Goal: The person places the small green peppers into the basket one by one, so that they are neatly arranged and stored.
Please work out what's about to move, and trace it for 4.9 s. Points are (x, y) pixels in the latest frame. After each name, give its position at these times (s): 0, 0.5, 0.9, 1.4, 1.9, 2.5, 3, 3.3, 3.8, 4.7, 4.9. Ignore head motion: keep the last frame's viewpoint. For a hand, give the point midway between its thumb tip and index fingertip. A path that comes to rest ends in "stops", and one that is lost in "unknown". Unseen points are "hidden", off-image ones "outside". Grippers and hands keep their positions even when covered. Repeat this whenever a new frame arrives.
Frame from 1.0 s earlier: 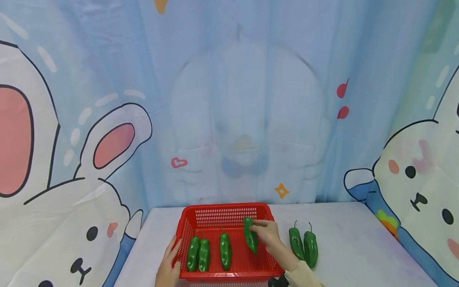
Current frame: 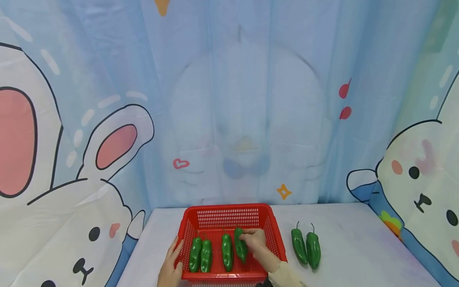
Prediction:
small green pepper: (240, 245) (240, 249) (237, 250) (234, 252) stops
right hand: (254, 231) (254, 236) (252, 238) (249, 239) (248, 241) (248, 242) (249, 241) (250, 238) (254, 228) (287, 207) (295, 209)

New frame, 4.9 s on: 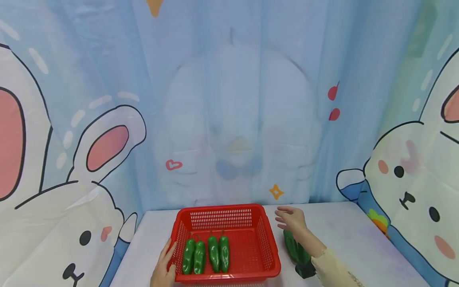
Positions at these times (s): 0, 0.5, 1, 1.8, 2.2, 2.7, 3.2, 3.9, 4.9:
small green pepper: (304, 254) (304, 254) (304, 246) (309, 247) (310, 248) (310, 249) (311, 249) (309, 249) (310, 241)
right hand: (287, 209) (308, 219) (313, 221) (321, 227) (323, 229) (324, 233) (323, 235) (319, 240) (321, 235)

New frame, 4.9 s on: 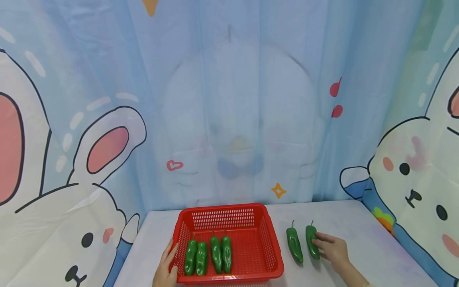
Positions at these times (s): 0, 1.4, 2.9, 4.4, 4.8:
small green pepper: (313, 242) (293, 230) (252, 231) (237, 247) (238, 248)
right hand: (324, 234) (307, 223) (267, 223) (252, 240) (252, 240)

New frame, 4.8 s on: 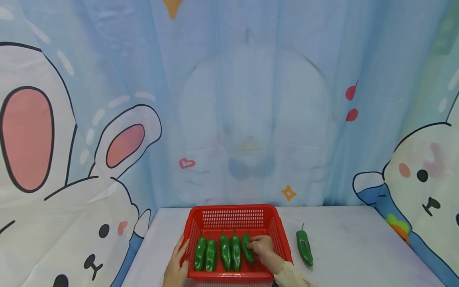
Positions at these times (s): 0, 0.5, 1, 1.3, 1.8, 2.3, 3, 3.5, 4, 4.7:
right hand: (261, 241) (260, 241) (260, 242) (260, 241) (260, 234) (266, 229) (284, 219) (298, 218) (309, 225) (320, 231)

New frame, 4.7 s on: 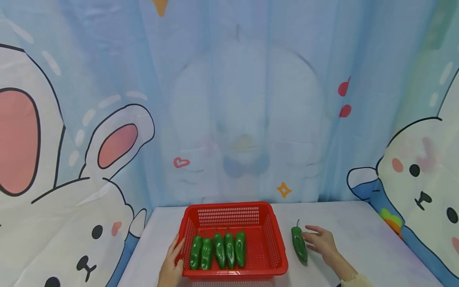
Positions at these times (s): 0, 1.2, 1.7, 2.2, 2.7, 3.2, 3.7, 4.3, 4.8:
small green pepper: (299, 243) (297, 242) (297, 242) (296, 239) (294, 232) (290, 227) (277, 226) (261, 227) (252, 232)
right hand: (315, 227) (308, 233) (309, 234) (310, 233) (308, 224) (305, 217) (293, 214) (278, 215) (271, 221)

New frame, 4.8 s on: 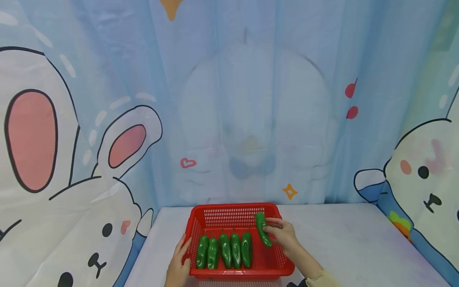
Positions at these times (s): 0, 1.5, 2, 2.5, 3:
small green pepper: (262, 229) (257, 246) (256, 249) (256, 252) hidden
right hand: (277, 221) (272, 238) (271, 241) (271, 242) unknown

